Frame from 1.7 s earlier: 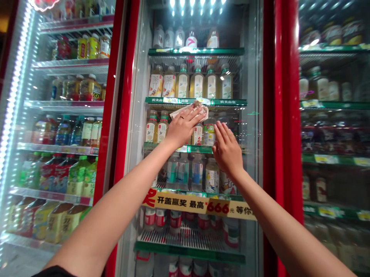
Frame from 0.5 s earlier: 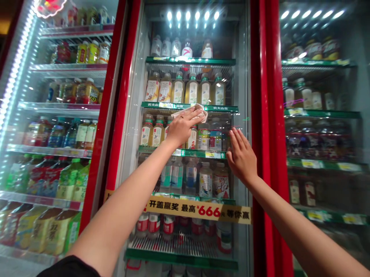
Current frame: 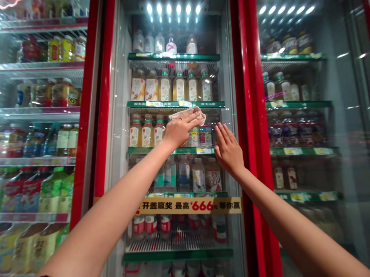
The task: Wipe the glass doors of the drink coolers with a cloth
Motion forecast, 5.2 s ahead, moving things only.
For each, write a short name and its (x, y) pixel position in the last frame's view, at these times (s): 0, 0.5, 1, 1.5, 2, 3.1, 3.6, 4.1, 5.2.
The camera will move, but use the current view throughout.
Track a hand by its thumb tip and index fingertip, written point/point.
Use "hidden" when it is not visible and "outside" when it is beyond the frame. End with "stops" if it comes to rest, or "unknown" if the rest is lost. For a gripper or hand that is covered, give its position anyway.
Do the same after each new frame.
white cloth: (188, 117) (197, 117) (206, 120) (220, 122) (223, 121) (221, 128) (216, 128) (211, 121) (197, 120)
left hand: (186, 126)/(204, 119) (194, 126)/(214, 121) (203, 131)/(222, 125) (221, 130)/(237, 126) (227, 132)/(241, 127) (222, 139)/(236, 135) (214, 140)/(234, 137) (209, 132)/(226, 124) (194, 131)/(211, 124)
right hand: (216, 144)/(216, 124) (222, 145)/(214, 128) (234, 141)/(244, 120) (240, 143)/(244, 121) (243, 144)/(244, 121) (243, 144)/(241, 122) (242, 143)/(241, 123) (235, 146)/(230, 128) (208, 146)/(212, 125)

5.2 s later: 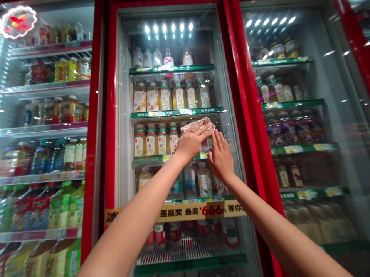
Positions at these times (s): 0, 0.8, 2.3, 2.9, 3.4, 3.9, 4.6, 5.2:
white cloth: (199, 127) (187, 127) (163, 129) (157, 127) (150, 131) (150, 137) (140, 130) (130, 132)
left hand: (197, 137)/(213, 129) (186, 137)/(202, 129) (161, 141)/(178, 131) (155, 140)/(171, 128) (147, 143)/(163, 132) (146, 148)/(163, 138) (138, 143)/(153, 132) (128, 144)/(142, 130)
right hand: (212, 150)/(215, 131) (211, 150)/(212, 132) (192, 160)/(194, 143) (192, 160)/(194, 143) (168, 162)/(170, 143) stops

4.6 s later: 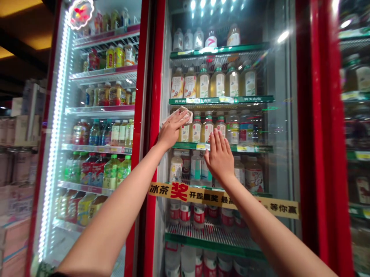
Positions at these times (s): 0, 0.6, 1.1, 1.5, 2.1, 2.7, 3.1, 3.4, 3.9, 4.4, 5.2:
white cloth: (180, 115) (170, 116) (164, 117) (164, 125) (157, 124) (156, 121) (153, 120) (155, 130) (154, 127) (162, 122) (165, 130)
left hand: (177, 128)/(193, 118) (168, 128)/(182, 115) (160, 129)/(172, 118) (162, 133)/(174, 122) (162, 142)/(156, 128) (159, 157)/(162, 144) (158, 159)/(161, 148) (158, 159)/(164, 151) (158, 159)/(162, 149) (161, 159)/(162, 144) (164, 161)/(166, 147)
right hand: (206, 150)/(213, 132) (206, 150)/(212, 131) (206, 150)/(212, 131) (187, 147)/(181, 128) (157, 122)/(154, 115) (156, 123)/(151, 122) (161, 127)/(150, 123) (160, 136)/(150, 134) (161, 134)/(150, 129) (169, 130)/(157, 123) (171, 140)/(158, 132)

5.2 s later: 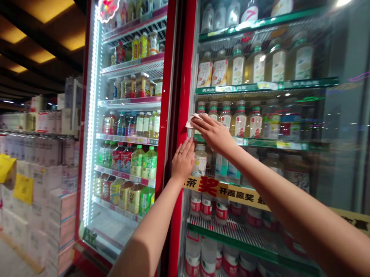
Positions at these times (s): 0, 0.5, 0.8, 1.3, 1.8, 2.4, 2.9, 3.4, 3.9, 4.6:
white cloth: (194, 121) (197, 121) (203, 110) (211, 109) (215, 119) (221, 111) (228, 117) (234, 115) (247, 117) (251, 118)
left hand: (191, 153)/(195, 139) (191, 153)/(196, 138) (190, 154)/(196, 138) (193, 153)/(197, 137) (210, 150)/(214, 132) (210, 150)/(213, 132) (210, 151)/(213, 133) (210, 151)/(213, 133) (209, 151)/(213, 135) (217, 154)/(222, 135)
right hand: (201, 131)/(187, 123) (207, 132)/(191, 121) (211, 126)/(197, 109) (221, 125)/(205, 111) (226, 130)/(209, 120) (230, 127)/(215, 111) (236, 130)/(221, 119) (243, 131)/(228, 116) (255, 133)/(241, 116) (253, 137)/(249, 115)

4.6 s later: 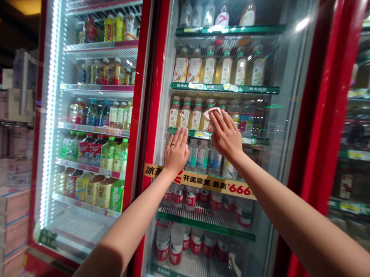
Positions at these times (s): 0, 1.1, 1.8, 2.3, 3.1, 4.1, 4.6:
white cloth: (212, 114) (218, 118) (209, 118) (213, 119) (223, 118) (224, 119) (224, 122)
left hand: (185, 146)/(187, 128) (199, 148)/(200, 132) stops
right hand: (213, 131)/(209, 111) (221, 135)/(214, 116) (214, 133)/(204, 116) (216, 135)/(209, 117) (225, 135)/(219, 116) (224, 137)/(221, 117) (226, 138)/(220, 119)

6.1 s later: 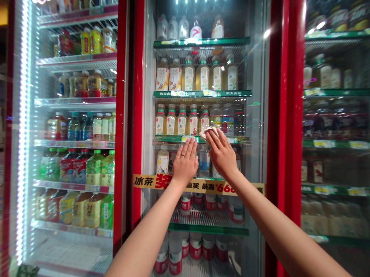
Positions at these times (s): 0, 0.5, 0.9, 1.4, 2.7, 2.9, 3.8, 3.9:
white cloth: (208, 132) (205, 134) (205, 128) (212, 128) (214, 136) (219, 128) (224, 129) (226, 122)
right hand: (213, 147)/(208, 130) (211, 148)/(203, 133) (210, 144)/(204, 126) (215, 144)/(211, 126) (217, 152)/(210, 135) (218, 145)/(216, 126) (224, 145)/(221, 128) (224, 139)/(223, 121)

